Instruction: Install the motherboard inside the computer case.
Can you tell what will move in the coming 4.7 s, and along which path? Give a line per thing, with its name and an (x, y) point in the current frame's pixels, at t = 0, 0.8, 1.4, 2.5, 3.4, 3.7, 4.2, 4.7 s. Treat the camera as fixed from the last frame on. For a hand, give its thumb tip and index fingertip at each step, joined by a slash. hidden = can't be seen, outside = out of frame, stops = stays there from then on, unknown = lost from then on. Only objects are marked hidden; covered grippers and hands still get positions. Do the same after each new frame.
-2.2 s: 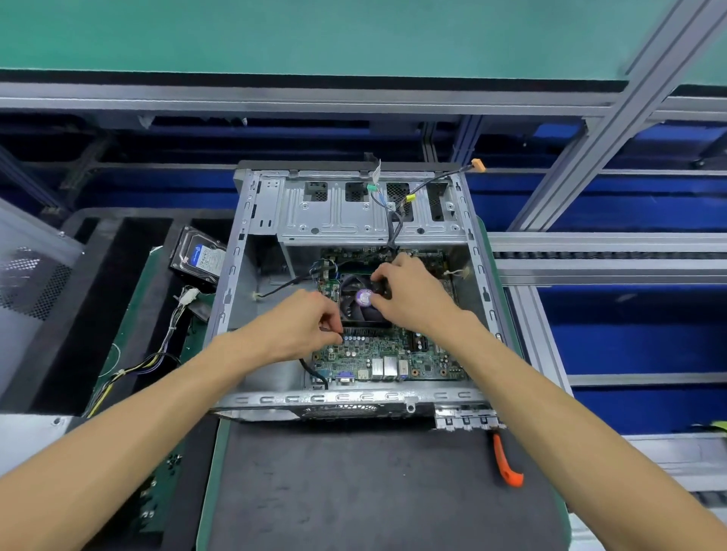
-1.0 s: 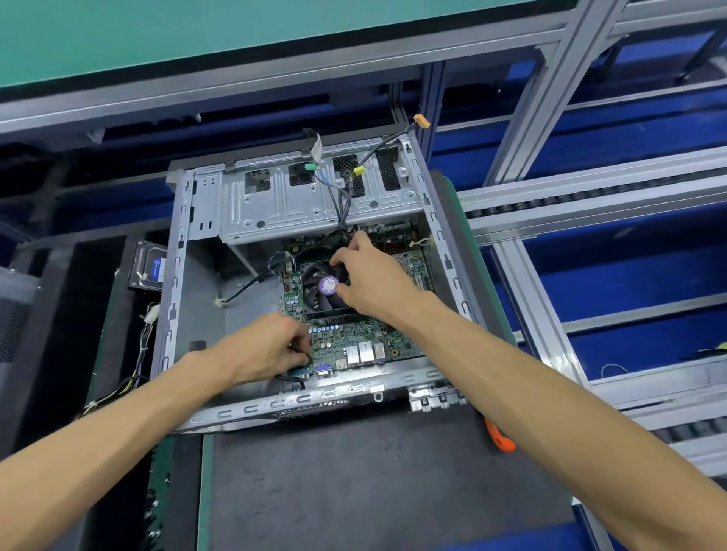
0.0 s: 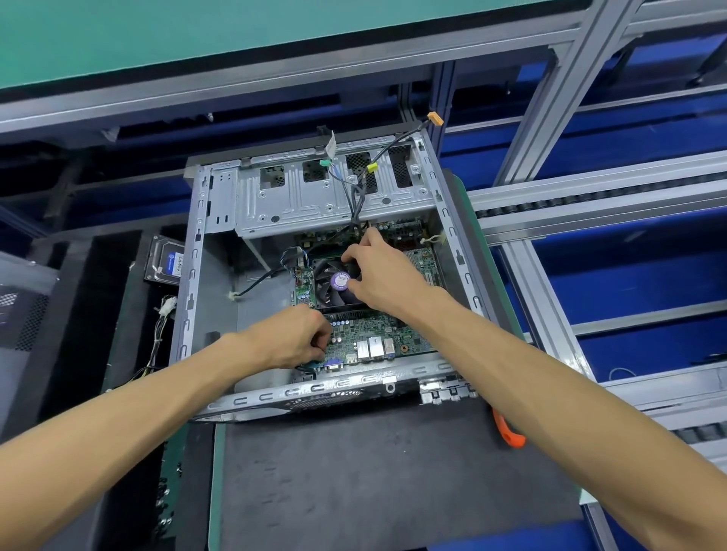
green motherboard with CPU fan: (366, 304) (368, 298) (373, 312) (375, 321) stops
left hand: (320, 353)/(314, 353) (286, 305)/(293, 304) (298, 316)/(296, 308) (306, 347)/(292, 350) (306, 342)/(296, 345) (307, 347)/(293, 355) stops
right hand: (353, 277)/(348, 251) (335, 320)/(331, 246) (352, 330)/(330, 262) (345, 351)/(330, 282) (350, 349)/(329, 284) (345, 353)/(333, 286) (338, 352)/(330, 285) (333, 348)/(330, 283)

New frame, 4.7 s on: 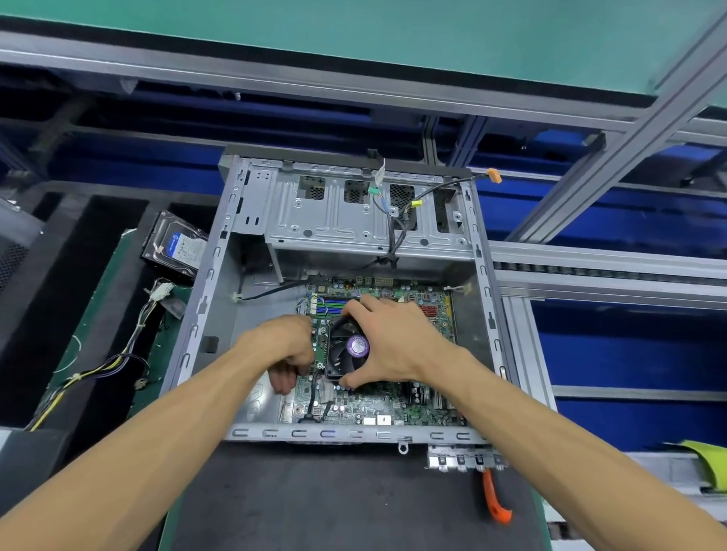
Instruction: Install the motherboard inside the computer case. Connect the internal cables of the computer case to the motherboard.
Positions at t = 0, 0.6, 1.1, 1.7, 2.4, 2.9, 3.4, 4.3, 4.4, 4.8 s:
orange and black screwdriver: (492, 495) (492, 495) (492, 495) (492, 495) (498, 461) (555, 434) (395, 382) (43, 495) (57, 494) (98, 478)
left hand: (300, 371)/(282, 377) (299, 372)/(286, 363) (291, 366)/(285, 352) (400, 312)/(403, 316) (510, 392)/(502, 400) (506, 395)/(499, 403) (332, 344)/(334, 351) (114, 506)/(114, 476) (118, 506)/(120, 477) (118, 479)/(128, 471)
right hand: (339, 382)/(347, 311) (326, 379)/(347, 311) (327, 373)/(347, 319) (420, 308)/(414, 301) (479, 460)/(505, 441) (539, 445)/(537, 450) (410, 401)/(383, 372) (66, 503)/(60, 504) (76, 507)/(71, 509) (109, 498)/(105, 495)

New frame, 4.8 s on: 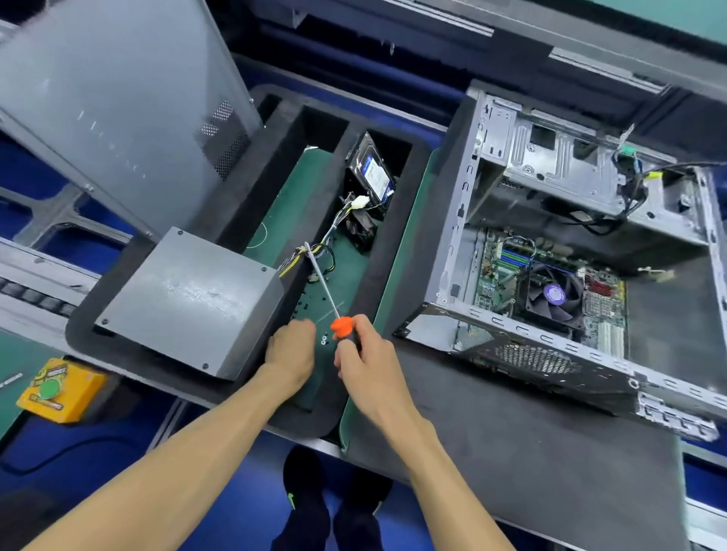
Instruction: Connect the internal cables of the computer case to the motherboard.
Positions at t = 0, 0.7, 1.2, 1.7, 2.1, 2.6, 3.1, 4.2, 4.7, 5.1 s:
orange and black screwdriver: (342, 325) (355, 323) (357, 324) (371, 333) (406, 366) (439, 350) (529, 329) (670, 210) (672, 201) (700, 202)
small metal screw: hidden hidden hidden (335, 269) (356, 251) (408, 216) (521, 159) (658, 49) (663, 47) (676, 56)
left hand: (298, 344)/(303, 341) (308, 353)/(310, 341) (326, 337)/(325, 340) (338, 273)/(342, 275) (356, 248)/(354, 255) (413, 213)/(417, 214) (534, 148)/(527, 155) (673, 42)/(660, 57) (680, 37)/(667, 55) (692, 43)/(683, 55)
right hand: (346, 344)/(337, 342) (357, 341)/(350, 342) (359, 342)/(348, 340) (371, 348)/(361, 349) (405, 381)/(386, 380) (436, 368)/(415, 367) (503, 368)/(477, 327) (612, 247)/(626, 240) (620, 236)/(633, 222) (649, 237)/(656, 217)

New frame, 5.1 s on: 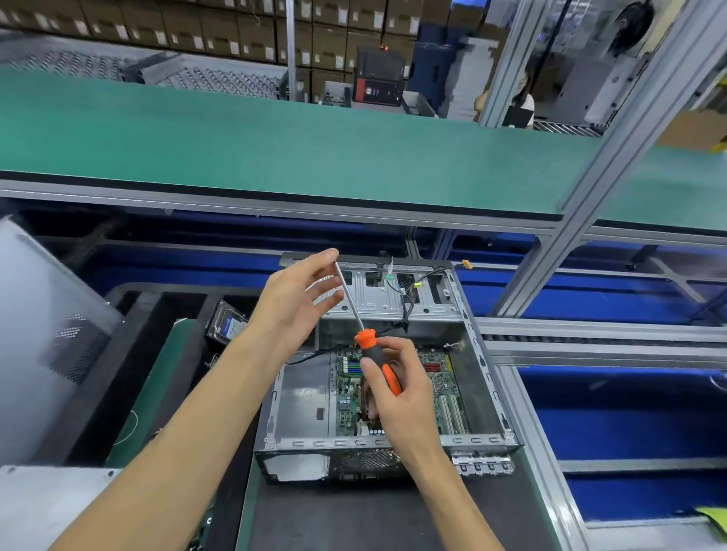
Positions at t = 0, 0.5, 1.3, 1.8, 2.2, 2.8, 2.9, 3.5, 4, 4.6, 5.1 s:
orange and black screwdriver: (366, 339) (395, 328) (400, 308) (373, 326) (363, 334) (358, 335) (357, 334) (350, 330) (352, 321) stops
small metal screw: (335, 259) (350, 262) (346, 320) hidden hidden hidden hidden hidden hidden hidden hidden
left hand: (336, 254)/(341, 256) (327, 279)/(335, 285) (340, 376)/(363, 369) (353, 412)/(354, 411) (353, 411)/(355, 402) (353, 413)/(353, 409) (353, 414)/(352, 410) (349, 401)/(349, 408) (370, 309)/(343, 304) (347, 323)/(355, 318) (356, 327)/(364, 312)
right hand: (363, 361)/(369, 344) (404, 353)/(403, 331) (415, 300)/(431, 284) (373, 324)/(384, 303) (358, 338)/(365, 317) (353, 340)/(359, 320) (352, 339)/(358, 319) (326, 331)/(343, 324) (337, 337)/(348, 333) (337, 347)/(343, 331) (342, 341)/(342, 330)

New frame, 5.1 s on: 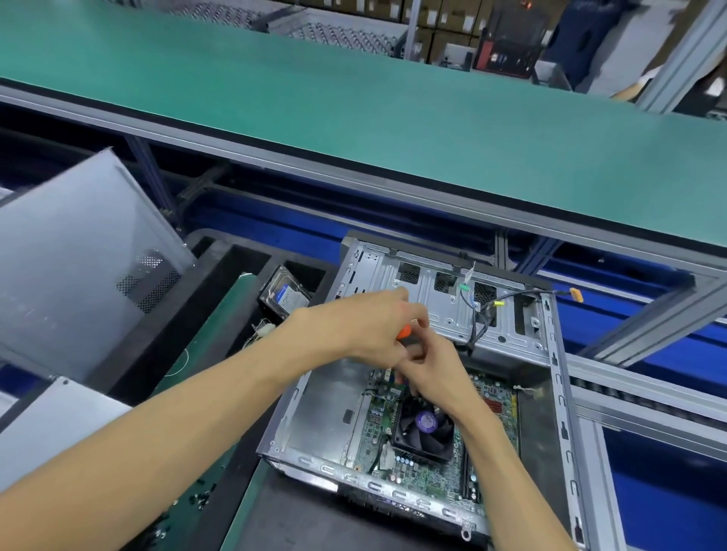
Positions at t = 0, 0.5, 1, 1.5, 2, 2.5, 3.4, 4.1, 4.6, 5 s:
orange and black screwdriver: (403, 337) (408, 335) (408, 335) (414, 344) (412, 341) (399, 321) (235, 352) (219, 346) (224, 336) (298, 289)
left hand: (405, 343)/(421, 327) (405, 338)/(415, 329) (417, 340)/(417, 327) (416, 342)/(427, 331) (424, 335)/(415, 323) (425, 312)/(414, 313) (225, 375)/(234, 382) (230, 430)/(222, 421) (229, 419)/(229, 420) (258, 341)/(264, 338)
right hand: (385, 354)/(390, 340) (381, 358)/(395, 346) (383, 358)/(392, 344) (395, 358)/(397, 362) (384, 359)/(394, 373) (380, 347)/(388, 341) (217, 374)/(228, 344) (218, 365)/(205, 357) (212, 352)/(206, 344) (296, 298)/(284, 279)

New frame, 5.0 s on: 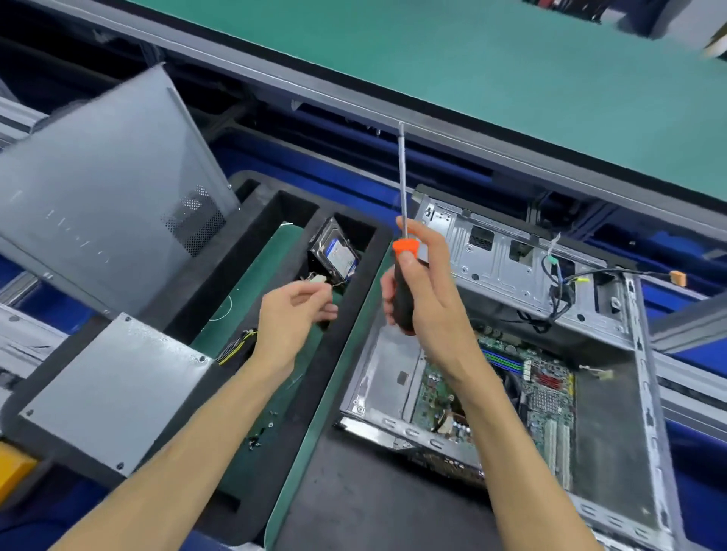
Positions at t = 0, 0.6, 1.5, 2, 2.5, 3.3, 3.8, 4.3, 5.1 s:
orange and black screwdriver: (406, 244) (551, 326) (548, 333) (588, 316) (595, 315) (691, 350) (659, 368) (616, 361) (605, 346)
small metal screw: (329, 291) (493, 235) (509, 245) (511, 231) (507, 240) hidden hidden hidden hidden
left hand: (325, 295)/(331, 293) (485, 236)/(487, 234) (509, 242)/(511, 243) (510, 229)/(512, 236) (512, 237)/(510, 243) (529, 325)/(535, 335) (507, 390)/(525, 381) (505, 388)/(524, 379) (644, 343)/(602, 323)
right hand: (402, 254)/(391, 231) (557, 329)/(546, 331) (552, 360)/(554, 338) (618, 346)/(624, 340) (625, 353)/(651, 345) outside (664, 353)/(703, 347) (605, 348)/(633, 342) (567, 344)/(588, 339)

